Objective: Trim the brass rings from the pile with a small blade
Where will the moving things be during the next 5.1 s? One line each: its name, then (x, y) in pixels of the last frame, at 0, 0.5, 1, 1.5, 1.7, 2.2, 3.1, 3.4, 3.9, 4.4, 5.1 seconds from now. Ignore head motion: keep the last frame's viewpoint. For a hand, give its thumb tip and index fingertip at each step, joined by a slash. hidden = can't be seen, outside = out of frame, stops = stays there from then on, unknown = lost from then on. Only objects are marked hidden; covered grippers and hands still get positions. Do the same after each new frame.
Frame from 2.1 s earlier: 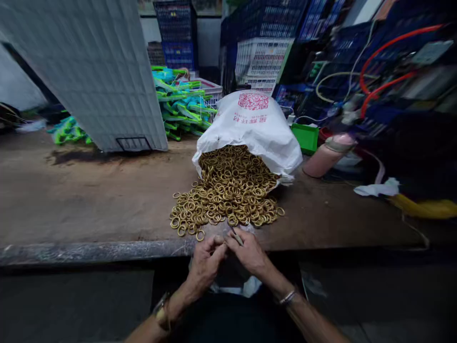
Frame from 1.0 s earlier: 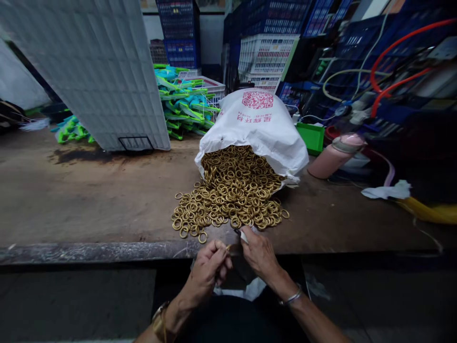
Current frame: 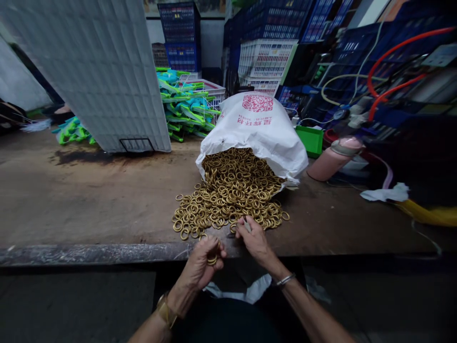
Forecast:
small blade with white handle: (247, 224) (245, 229) (241, 232) (241, 232) (237, 240) (235, 238) (237, 237) (239, 230) (236, 224) (232, 242) (230, 238)
brass ring: (233, 230) (229, 232) (227, 238) (228, 241) (228, 239) (231, 247) (229, 254) (223, 262) hidden hidden hidden
brass ring: hidden hidden hidden hidden hidden (233, 229) (233, 229) (233, 229) (232, 228) (219, 245) (219, 245)
bunch of brass rings: (212, 259) (213, 258) hidden hidden hidden hidden hidden (215, 279) (206, 280) hidden hidden
left hand: (218, 237)/(216, 244) (224, 238)/(220, 234) (227, 237)/(225, 247) (227, 241)/(227, 251) (225, 240)/(224, 249) (228, 247)/(225, 256) (227, 254)/(224, 263) (222, 252)/(225, 262) (210, 253)/(213, 262) (212, 244)/(214, 245) (220, 246)/(219, 256)
right hand: (238, 223)/(238, 227) (233, 230)/(234, 232) (230, 231)/(232, 241) (231, 231)/(233, 241) (234, 240)/(232, 246) (242, 246)/(235, 241) (247, 245)/(240, 240) (241, 233)/(241, 233) (238, 228)/(240, 228) (224, 239)/(224, 242) (222, 240)/(225, 246)

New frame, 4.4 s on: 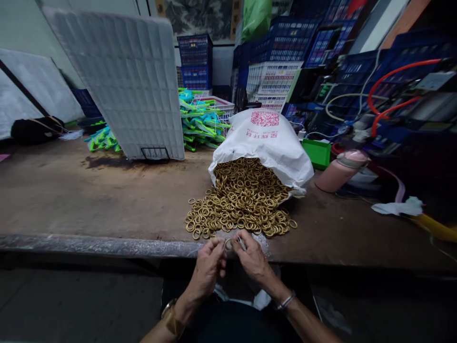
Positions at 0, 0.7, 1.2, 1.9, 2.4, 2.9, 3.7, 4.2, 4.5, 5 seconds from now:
small blade with white handle: (241, 243) (240, 240) (239, 246) (230, 239) (215, 237) (236, 234) (234, 241) (239, 238) (231, 248) (228, 250)
brass ring: (229, 245) (230, 245) (233, 243) (221, 253) hidden hidden hidden hidden hidden hidden
brass ring: (214, 240) (214, 240) (214, 240) (214, 240) (219, 239) (224, 237) (225, 241) (226, 244) (224, 245) (220, 249)
bunch of brass rings: hidden hidden hidden (213, 272) (194, 266) (210, 258) (218, 257) (223, 257) (223, 257) (220, 260)
left hand: (224, 242)/(225, 244) (231, 244)/(229, 255) (233, 239)/(231, 248) (219, 252)/(223, 265) (199, 248)/(202, 251) (216, 240)/(216, 243) (228, 244)/(227, 252) (225, 241)/(225, 252) (226, 243)/(224, 254) (222, 246)/(221, 254)
right hand: (234, 240)/(234, 243) (232, 240)/(235, 247) (242, 248)/(238, 251) (238, 244)/(232, 241) (219, 240)/(217, 237) (227, 234)/(228, 238) (227, 238)/(231, 248) (232, 237)/(232, 246) (237, 253)/(230, 252) (237, 257)/(228, 249)

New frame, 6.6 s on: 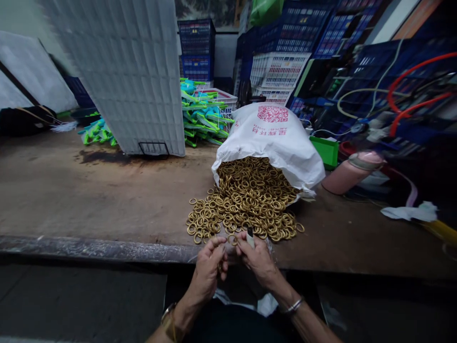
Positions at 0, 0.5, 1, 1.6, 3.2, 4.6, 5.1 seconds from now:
small blade with white handle: (250, 237) (246, 242) (241, 244) (234, 252) (249, 241) (244, 228) (253, 236)
brass ring: (233, 239) (233, 248) (231, 249) (228, 249) (242, 270) hidden hidden
left hand: (225, 244)/(225, 241) (235, 248)/(235, 258) (233, 249)/(229, 261) (228, 247)/(225, 255) (240, 269)/(236, 279) (239, 280)/(238, 283) (236, 248)/(234, 245)
right hand: (237, 238)/(237, 245) (236, 240)/(238, 251) (235, 242)/(237, 251) (240, 258)/(231, 254) (259, 248)/(250, 240) (250, 233)/(246, 224) (244, 235)/(244, 244)

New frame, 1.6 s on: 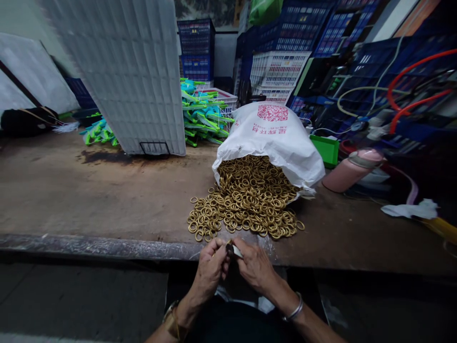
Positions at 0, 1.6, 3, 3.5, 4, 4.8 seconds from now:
small blade with white handle: (234, 250) (249, 239) (244, 226) (253, 234) (248, 242) (247, 249)
brass ring: (228, 246) (243, 267) hidden hidden hidden hidden
brass ring: hidden hidden hidden (241, 236) (234, 243) (236, 257)
left hand: (229, 244)/(226, 252) (241, 266)/(237, 275) (240, 277)/(239, 281) (236, 245)/(235, 242) (233, 245)/(236, 247) (239, 259)/(238, 268)
right hand: (241, 255)/(231, 252) (259, 245)/(251, 238) (250, 231)/(246, 223) (245, 232)/(245, 242) (238, 244)/(236, 246) (236, 251)/(238, 261)

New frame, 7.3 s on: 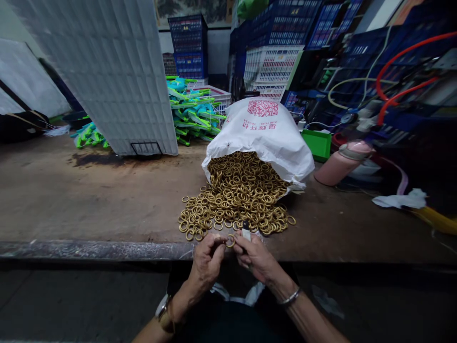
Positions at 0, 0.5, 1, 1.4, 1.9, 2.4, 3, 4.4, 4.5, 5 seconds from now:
small blade with white handle: (246, 232) (242, 237) (238, 240) (239, 237) (242, 239) (233, 252) (220, 240) (230, 245) stops
brass ring: (229, 242) (228, 248) (228, 248) (229, 246) (229, 248) (227, 249) (216, 256) hidden hidden hidden
left hand: (225, 245)/(229, 243) (228, 255)/(234, 255) (234, 251)/(230, 259) (231, 246)/(232, 258) (228, 247)/(227, 260) (226, 249)/(224, 261) (217, 257)/(217, 271) (219, 247)/(218, 257) stops
right hand: (233, 234)/(237, 240) (230, 241)/(235, 249) (228, 241)/(230, 250) (230, 239)/(233, 251) (233, 237)/(232, 245) (237, 259)/(230, 258) (231, 246)/(223, 241) (222, 243)/(223, 250) stops

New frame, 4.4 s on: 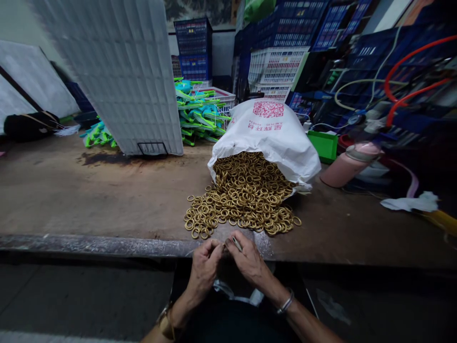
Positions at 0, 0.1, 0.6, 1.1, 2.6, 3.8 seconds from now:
small blade with white handle: (236, 244) (234, 243) (237, 240) (234, 250) (238, 240) (226, 217)
left hand: (225, 245)/(224, 254) (226, 246)/(226, 255) (226, 243)/(224, 256) (225, 242)/(222, 253) (229, 249)/(226, 262) (211, 235)/(214, 244)
right hand: (228, 241)/(229, 248) (227, 240)/(230, 250) (229, 239)/(232, 249) (235, 251)/(230, 254) (227, 238)/(228, 250) (229, 219)/(226, 220)

